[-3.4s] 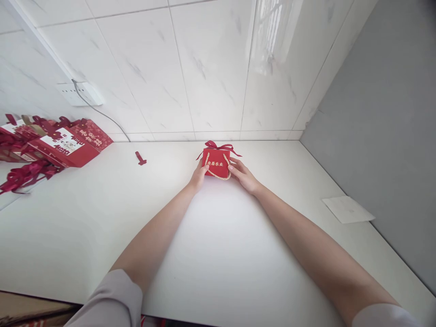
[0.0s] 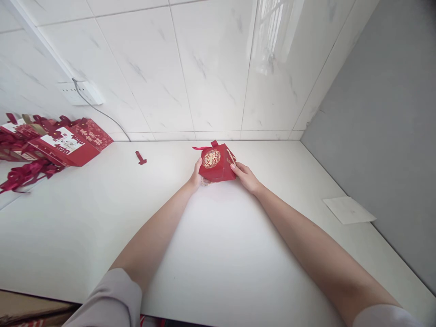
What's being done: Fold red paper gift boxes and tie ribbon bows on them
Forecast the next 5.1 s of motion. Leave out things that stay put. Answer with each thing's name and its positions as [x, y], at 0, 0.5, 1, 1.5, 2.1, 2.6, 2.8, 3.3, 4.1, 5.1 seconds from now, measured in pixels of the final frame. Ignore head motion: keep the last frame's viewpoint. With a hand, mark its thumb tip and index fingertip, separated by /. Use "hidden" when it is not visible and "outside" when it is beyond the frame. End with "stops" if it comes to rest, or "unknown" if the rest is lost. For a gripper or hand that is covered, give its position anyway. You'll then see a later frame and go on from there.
red flower-tipped strap: [140, 158] [140, 158] [140, 158] [140, 158] [154, 208] [160, 181] [156, 181] [152, 181] [153, 189] [149, 186]
left hand: [200, 157]/[216, 162] [185, 154]/[186, 149] [161, 165]/[148, 150] [156, 168]/[151, 164] [168, 199]/[166, 193] [168, 173]/[169, 176] [171, 174]/[167, 179] [163, 165]/[172, 168] [172, 185]/[171, 185] [156, 186]/[153, 182]
right hand: [232, 165]/[229, 170] [226, 175]/[232, 152] [223, 175]/[226, 157] [225, 174]/[226, 159] [226, 171]/[226, 161] stops

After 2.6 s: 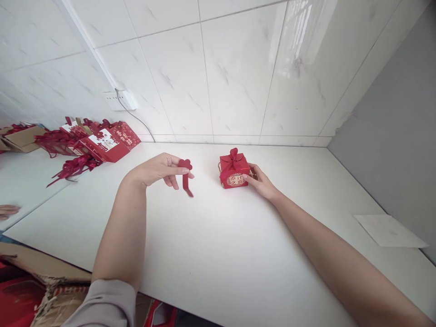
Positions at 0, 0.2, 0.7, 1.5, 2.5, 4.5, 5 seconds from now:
red flower-tipped strap: [186, 178] [183, 177] [180, 177] [179, 185] [170, 182] [138, 164] [138, 164]
left hand: [190, 171]/[190, 174] [194, 172]/[189, 177] [188, 164]/[194, 167] [193, 183]/[192, 182] [176, 183]/[174, 178] [173, 161]/[164, 154] [236, 197]/[225, 162]
right hand: [244, 174]/[243, 164] [244, 174]/[244, 165] [244, 174]/[243, 166] [245, 174]/[243, 166] [244, 174]/[244, 166] [261, 163]/[257, 162] [257, 167]/[248, 157]

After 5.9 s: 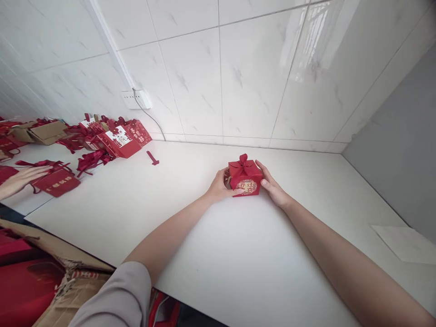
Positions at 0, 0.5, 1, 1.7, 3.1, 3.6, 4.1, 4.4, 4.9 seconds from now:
red gift box with bow and gold rope handles: [245, 177] [247, 180] [248, 178] [248, 178] [247, 178] [248, 179] [247, 178] [244, 183] [229, 208]
red gift box with bow, gold emblem and red cord: hidden [115, 170] [130, 167] [145, 165] [219, 167] [219, 167] [219, 167] [218, 169] [228, 167]
red gift box with gold lettering and red cord: [57, 181] [57, 181] [57, 181] [120, 185] [196, 163] [196, 163] [196, 163] [200, 157] [219, 145]
red gift box with bow and gold rope handles: hidden hidden hidden [57, 156] [57, 156] [121, 165] [170, 171] [178, 169] [205, 160]
left hand: [244, 192]/[236, 169] [246, 193]/[243, 171] [158, 149]/[136, 142] [153, 166]/[124, 162] [184, 165]/[177, 144] unknown
right hand: [260, 179]/[256, 161] [254, 181]/[253, 163] [255, 176]/[255, 163] [254, 177]/[255, 162] [254, 178]/[254, 162] [254, 178]/[254, 162] [255, 179]/[255, 163] [250, 188]/[252, 165] [242, 212]/[230, 182]

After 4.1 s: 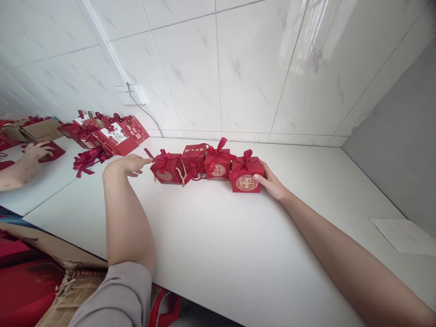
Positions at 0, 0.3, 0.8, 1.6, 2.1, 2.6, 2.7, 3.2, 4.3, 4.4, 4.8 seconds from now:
red gift box with bow and gold rope handles: [247, 174] [244, 179] [229, 205] [221, 218] [221, 217] [227, 189] [231, 195] [236, 215] [248, 215] stops
red gift box with bow, gold emblem and red cord: [217, 163] [217, 166] [228, 164] stops
red gift box with gold lettering and red cord: [194, 159] [199, 154] [219, 140] stops
red gift box with bow and gold rope handles: [168, 169] [176, 167] [203, 157] stops
red gift box with crimson bow: [49, 152] [49, 152] [49, 152] [112, 174] [159, 162] [189, 147] stops
left hand: [159, 160]/[148, 164] [180, 163]/[173, 167] [197, 158]/[198, 155] [133, 152]/[114, 157] [177, 161]/[169, 153] [210, 170]/[213, 148] [217, 201]/[223, 161] [221, 184]/[225, 179] [239, 201]/[228, 209] [239, 200]/[228, 209] [250, 205]/[243, 207]
right hand: [254, 175]/[254, 158] [250, 184]/[251, 161] [242, 209]/[229, 179] [238, 223]/[217, 194] [237, 219]/[217, 195] [236, 201]/[242, 163] [238, 211]/[246, 168] [272, 188]/[267, 179] [259, 202]/[265, 215] [260, 201]/[264, 216] [257, 193]/[248, 206]

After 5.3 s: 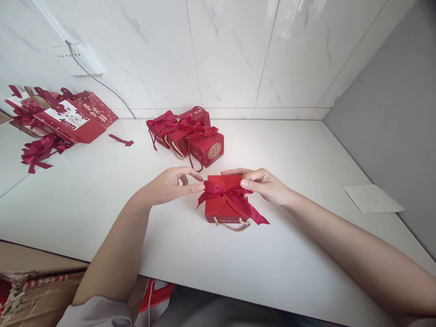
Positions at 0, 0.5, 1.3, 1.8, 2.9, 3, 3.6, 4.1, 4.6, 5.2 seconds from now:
red gift box with bow and gold rope handles: [227, 199] [228, 199] [230, 194] [233, 195] [231, 197] [231, 197] [231, 197] [233, 210] stops
left hand: [205, 188]/[203, 182] [216, 193]/[209, 223] [216, 185]/[209, 202] [218, 204]/[209, 211] [207, 201]/[203, 196] [206, 188]/[209, 179] [216, 176]/[217, 191] [224, 193]/[211, 201] [222, 197]/[204, 204] [219, 196]/[204, 206]
right hand: [240, 182]/[238, 196] [239, 181]/[240, 197] [244, 179]/[247, 193] [245, 175]/[253, 193] [249, 168]/[248, 193] [250, 168]/[247, 193] [255, 162]/[257, 189] [249, 169]/[255, 201] [248, 164]/[246, 177] [263, 231]/[279, 230]

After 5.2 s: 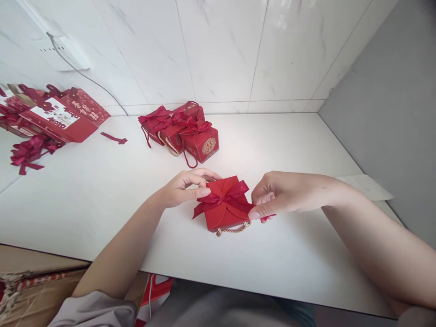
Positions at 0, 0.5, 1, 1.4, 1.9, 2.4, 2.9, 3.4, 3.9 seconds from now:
left hand: [212, 191]/[198, 202] [213, 191]/[199, 202] [214, 192]/[201, 202] [213, 190]/[198, 201] [210, 186]/[204, 202] [210, 195]/[200, 201] [209, 215]/[201, 203] stops
right hand: [254, 223]/[271, 222] [258, 223]/[270, 222] [267, 224]/[273, 220] [259, 226]/[274, 230] [255, 185]/[246, 184] [244, 198]/[249, 205] stops

